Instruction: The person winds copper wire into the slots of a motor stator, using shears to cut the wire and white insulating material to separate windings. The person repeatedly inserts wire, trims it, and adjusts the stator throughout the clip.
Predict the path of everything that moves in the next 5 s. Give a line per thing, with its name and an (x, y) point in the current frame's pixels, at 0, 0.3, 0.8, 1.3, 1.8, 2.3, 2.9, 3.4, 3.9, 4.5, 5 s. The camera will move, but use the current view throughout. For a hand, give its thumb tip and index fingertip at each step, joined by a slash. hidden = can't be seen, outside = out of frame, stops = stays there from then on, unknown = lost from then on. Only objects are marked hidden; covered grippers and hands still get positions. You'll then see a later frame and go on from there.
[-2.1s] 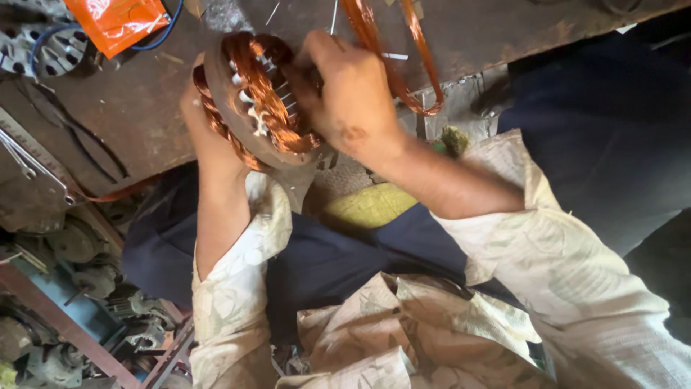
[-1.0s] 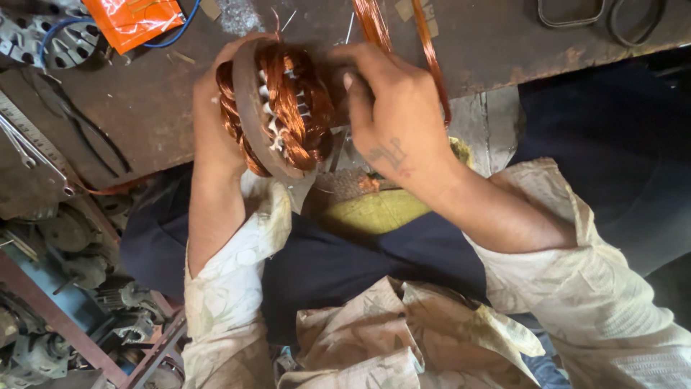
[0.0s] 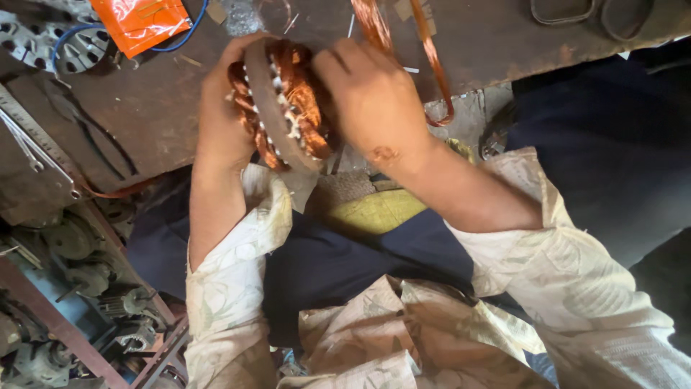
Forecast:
motor stator with copper windings: (279, 104) (277, 101) (274, 100) (272, 94) (324, 122) stops
large metal shears: (596, 9) (596, 9) (596, 9) (596, 9) (596, 9) (596, 9) (596, 9) (596, 9) (596, 9) outside outside
small brown cardboard piece: hidden hidden hidden hidden hidden hidden hidden hidden outside (323, 105) (313, 55)
left hand: (279, 76)/(273, 39) (277, 69)/(273, 38) (276, 70)/(271, 37) (281, 69)/(267, 27) (243, 73)/(215, 7) (100, 39)/(64, 15) (189, 6)/outside (183, 12)/outside (103, 105)/(30, 77) (324, 139)/(283, 68) (313, 91)/outside
right hand: (339, 82)/(324, 61) (326, 86)/(320, 65) (309, 82)/(321, 52) (348, 33)/(346, 21) outside (619, 15)/outside outside (467, 16)/outside outside outside (620, 122)/outside

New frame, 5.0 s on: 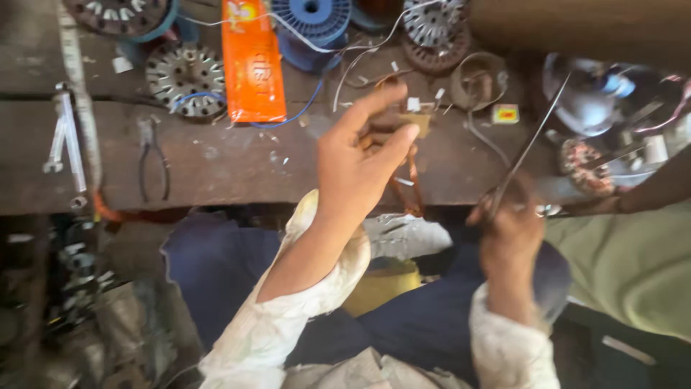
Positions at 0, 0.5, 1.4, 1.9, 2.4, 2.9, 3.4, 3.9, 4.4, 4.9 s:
large metal shears: (516, 168) (427, 189) (432, 194) (419, 199) (420, 200) (419, 197) (501, 163) (489, 124) (492, 157) (492, 157)
small brown cardboard piece: (413, 124) (413, 126) (413, 123) (404, 125) (400, 127) (396, 129) (369, 116) (397, 135) (406, 159) (408, 174)
left hand: (410, 136)/(401, 98) (410, 136)/(406, 113) (398, 128)/(396, 111) (395, 128)/(391, 110) (391, 131)/(388, 115) (389, 133)/(385, 114) (366, 119)/(372, 96) (384, 145)/(390, 114) (395, 166)/(402, 139) (401, 174)/(403, 159)
right hand: (494, 209)/(512, 179) (421, 264)/(412, 195) (413, 257)/(414, 203) (405, 262)/(402, 209) (409, 262)/(406, 208) (401, 254)/(404, 210) (484, 184)/(511, 170) (465, 148)/(483, 120) (406, 170)/(420, 144) (409, 173)/(419, 165)

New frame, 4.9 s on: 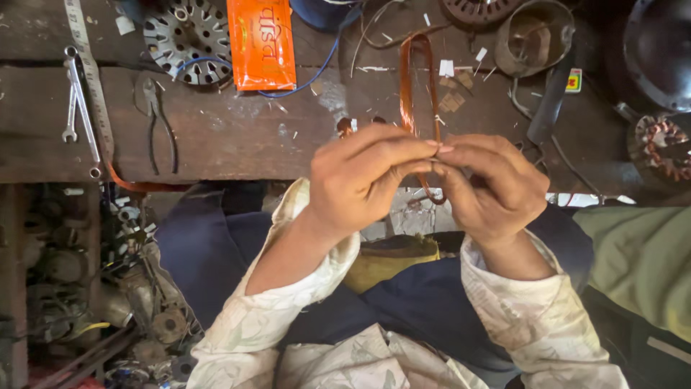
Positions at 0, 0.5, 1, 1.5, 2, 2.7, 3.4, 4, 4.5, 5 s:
motor stator with copper windings: (356, 124) (355, 149) (344, 144) (340, 142) (335, 142) (336, 139) (334, 141) (337, 141) (343, 145) (339, 152)
small brown cardboard piece: (435, 158) (418, 137) hidden hidden hidden hidden hidden hidden hidden hidden
left hand: (425, 159)/(428, 142) (364, 166)/(351, 97) (356, 152)/(345, 94) (352, 142)/(341, 91) (351, 136)/(339, 91) (357, 139)/(345, 91) (353, 143)/(342, 91) (356, 144)/(346, 94) (353, 137)/(342, 93) (354, 162)/(347, 106)
right hand: (438, 154)/(450, 145) (424, 143)/(429, 133) (379, 148)/(377, 131) (368, 147)/(367, 134) (362, 155)/(365, 141) (359, 150)/(368, 134) (354, 150)/(365, 135) (371, 149)/(374, 131) (397, 127)/(397, 119) (369, 146)/(371, 138)

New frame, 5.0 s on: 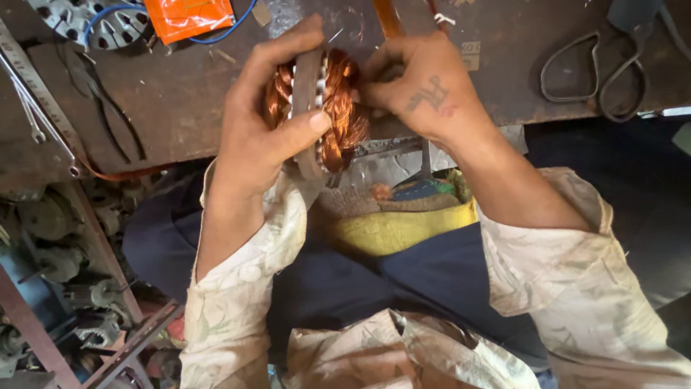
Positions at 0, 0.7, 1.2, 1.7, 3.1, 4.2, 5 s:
motor stator with copper windings: (315, 110) (313, 105) (309, 99) (356, 89) (365, 84) (361, 89) (291, 109)
left hand: (323, 124)/(309, 49) (310, 123)/(305, 44) (300, 114)/(294, 27) (309, 92)/(297, 28) (310, 92)/(294, 31) (312, 87)/(289, 31) (310, 100)/(283, 36)
right hand: (360, 94)/(363, 82) (343, 85)/(367, 68) (361, 89)/(359, 52) (385, 56)/(371, 31) (347, 80)/(355, 46) (354, 74)/(358, 45) (332, 73)/(324, 61)

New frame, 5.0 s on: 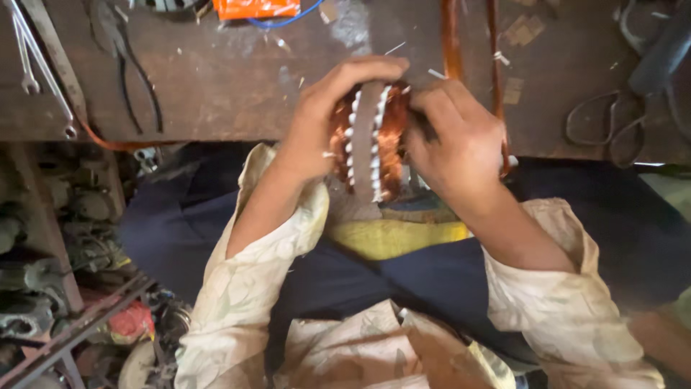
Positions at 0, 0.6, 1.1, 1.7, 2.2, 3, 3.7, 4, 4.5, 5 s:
motor stator with copper windings: (370, 138) (374, 141) (376, 139) (374, 136) (374, 129) (366, 109) (382, 124) (376, 114) (382, 116) (385, 125)
left hand: (389, 134)/(391, 75) (350, 117)/(342, 71) (348, 164)/(363, 146) (338, 117)/(341, 108) (354, 169)/(353, 141) (372, 172)/(368, 133) (387, 181)/(368, 142) (370, 170)/(360, 126) (370, 165)/(367, 121) (384, 160)/(382, 122)
right hand: (412, 113)/(415, 103) (370, 200)/(389, 175) (380, 201)/(387, 177) (373, 204)/(393, 174) (373, 190)/(391, 160) (423, 161)/(406, 121) (426, 159)/(419, 132) (407, 149)/(409, 135) (414, 153)/(417, 128) (409, 159)/(419, 120)

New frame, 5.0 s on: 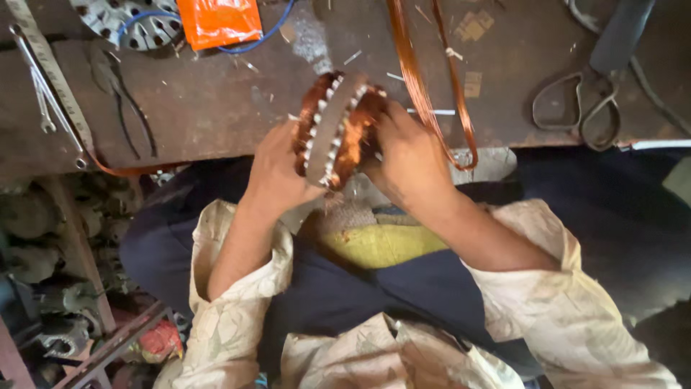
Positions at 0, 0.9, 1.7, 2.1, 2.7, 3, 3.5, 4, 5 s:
motor stator with copper windings: (337, 130) (332, 131) (340, 119) (345, 127) (342, 136) (351, 134) (324, 128) (326, 125) (341, 130)
left hand: (343, 164)/(331, 127) (332, 165)/(319, 128) (288, 142)/(286, 121) (317, 152)/(320, 125) (312, 144)/(324, 121) (315, 136)/(322, 123) (333, 141)/(319, 96) (336, 143)/(329, 108) (310, 131)/(321, 107)
right hand: (370, 159)/(370, 119) (386, 150)/(368, 134) (385, 148)/(368, 131) (373, 167)/(373, 128) (378, 167)/(377, 156) (380, 160)/(375, 137) (370, 148)/(369, 128) (376, 142)/(373, 128) (362, 146)/(359, 112)

